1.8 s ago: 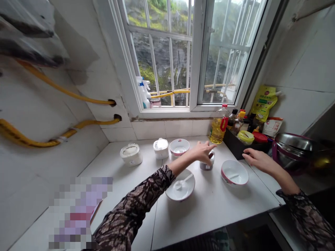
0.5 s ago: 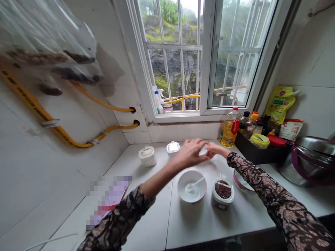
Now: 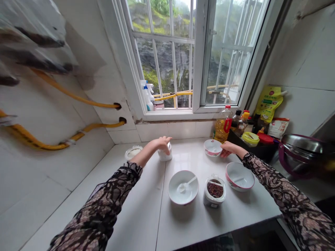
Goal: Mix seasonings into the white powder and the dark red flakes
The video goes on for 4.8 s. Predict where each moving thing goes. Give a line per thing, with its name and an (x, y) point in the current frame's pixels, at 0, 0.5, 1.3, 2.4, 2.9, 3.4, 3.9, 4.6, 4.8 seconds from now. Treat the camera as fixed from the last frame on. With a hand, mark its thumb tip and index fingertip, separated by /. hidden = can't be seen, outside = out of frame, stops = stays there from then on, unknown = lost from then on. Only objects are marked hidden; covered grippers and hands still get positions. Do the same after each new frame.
white bowl with pink pattern and spoon: (183, 188) (183, 188) (183, 188) (182, 189) (173, 158) (176, 153) stops
lidded jar of white powder: (165, 153) (167, 152) (195, 151) (192, 149) stops
lidded jar of off-white seasoning: (133, 153) (133, 153) (133, 153) (133, 160) (133, 160) (135, 160) (155, 157) (160, 157) (161, 158)
left hand: (169, 155)/(172, 139) (170, 155)/(173, 144) (200, 157)/(202, 139) (139, 159)/(145, 141) (144, 153)/(144, 149) (143, 161)/(148, 148) (160, 159)/(164, 146) (167, 160)/(168, 142) (167, 160)/(168, 142)
right hand: (219, 150)/(218, 152) (214, 149)/(214, 152) (216, 148)/(215, 151) (196, 180)/(196, 183) (183, 161)/(181, 163) (182, 157)/(180, 157) (184, 157)/(180, 159) (200, 150)/(198, 149) (217, 153)/(214, 151)

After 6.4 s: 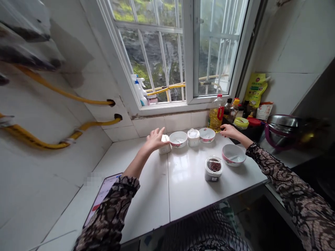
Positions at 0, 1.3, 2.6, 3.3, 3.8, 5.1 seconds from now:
clear flip-lid jar for red flakes: (213, 169) (188, 172) (166, 170) (166, 171) (170, 174) (177, 157)
white mixing bowl with pink band: (233, 155) (233, 155) (188, 167) (192, 168) stops
small white plastic spoon: (233, 158) (233, 158) (192, 167) (183, 155) hidden (190, 141)
left hand: (170, 142)/(164, 128) (194, 182)/(179, 159) (174, 178)/(162, 163) (175, 180)/(162, 165) (179, 184)/(169, 165) (174, 163)/(179, 149)
right hand: (221, 132)/(219, 128) (224, 166)/(225, 169) (195, 163)/(192, 163) (190, 153)/(190, 160) (173, 180)/(168, 168) (197, 142)/(196, 142)

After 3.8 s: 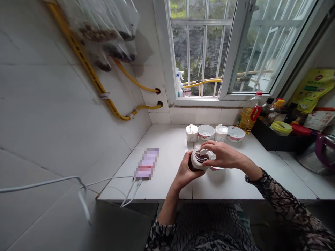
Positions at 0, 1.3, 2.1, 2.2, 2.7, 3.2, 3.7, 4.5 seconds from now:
clear flip-lid jar for red flakes: (199, 160) (203, 147) (212, 149) (214, 150) (218, 148) (218, 146) (216, 147) (206, 148)
small white plastic spoon: hidden (220, 135) (230, 156) (230, 156) (231, 157) (230, 156) (229, 157) (232, 141)
left hand: (205, 171)/(198, 152) (201, 152)/(208, 140) (210, 150)/(223, 149) (212, 150)/(224, 150) (217, 147)/(230, 149) (216, 148)/(232, 148) (212, 147)/(229, 147) (207, 155)/(209, 140)
right hand: (202, 165)/(199, 154) (226, 138)/(225, 138) (235, 158)/(230, 154) (235, 159)/(230, 155) (232, 158)/(229, 154) (229, 157)/(227, 154) (228, 156)/(227, 154) (226, 137)/(227, 135)

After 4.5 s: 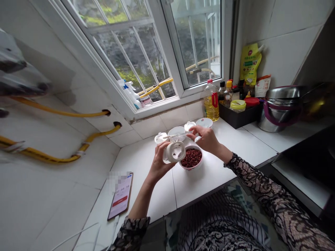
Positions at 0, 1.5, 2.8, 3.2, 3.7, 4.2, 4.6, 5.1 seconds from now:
clear flip-lid jar for red flakes: (174, 152) (189, 148) (169, 148) (172, 151) (174, 156) (174, 156) (174, 154) (170, 155)
small white plastic spoon: (193, 136) (209, 151) (175, 134) (191, 134) (199, 133) (196, 138) (197, 140) (196, 141)
left hand: (177, 158)/(172, 144) (182, 154)/(200, 148) (174, 153)/(166, 142) (177, 157)/(171, 145) (161, 155)/(160, 156) (169, 161)/(158, 147) (177, 159)/(162, 140) (174, 160)/(161, 141)
right hand: (186, 134)/(188, 132) (212, 153)/(206, 146) (174, 135)/(174, 136) (191, 136)/(190, 136) (196, 133)/(202, 140) (196, 136)/(195, 137) (195, 138)/(198, 143) (192, 140)/(197, 144)

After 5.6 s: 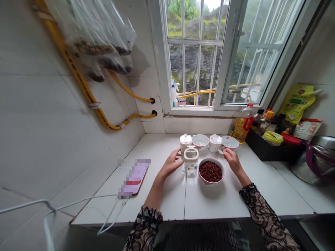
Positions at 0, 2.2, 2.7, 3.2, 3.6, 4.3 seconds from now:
small white plastic spoon: (221, 151) (220, 166) (220, 166) (220, 166) (217, 163) (215, 158)
left hand: (183, 159)/(182, 148) (200, 175)/(204, 170) (200, 175)/(205, 169) (199, 172)/(205, 168) (200, 173)/(206, 171) (200, 175)/(206, 173)

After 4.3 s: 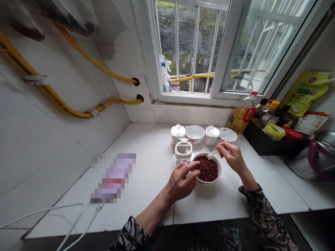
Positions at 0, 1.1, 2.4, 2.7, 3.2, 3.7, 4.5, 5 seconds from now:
small white plastic spoon: (213, 154) (208, 158) (189, 146) (206, 149) (209, 152) (207, 156) (205, 157) (198, 143)
left hand: (194, 175)/(201, 173) (203, 186)/(207, 188) (206, 189)/(205, 191) (205, 188)/(206, 192) (176, 155)/(171, 141) (180, 160)/(175, 141) (181, 176)/(187, 165) (190, 189)/(202, 177)
right hand: (216, 146)/(216, 151) (213, 148)/(212, 149) (198, 147)/(195, 149) (214, 141)/(212, 143) (215, 145)/(213, 147) (212, 146)/(211, 148) (211, 149)/(210, 149) (209, 142)/(206, 143)

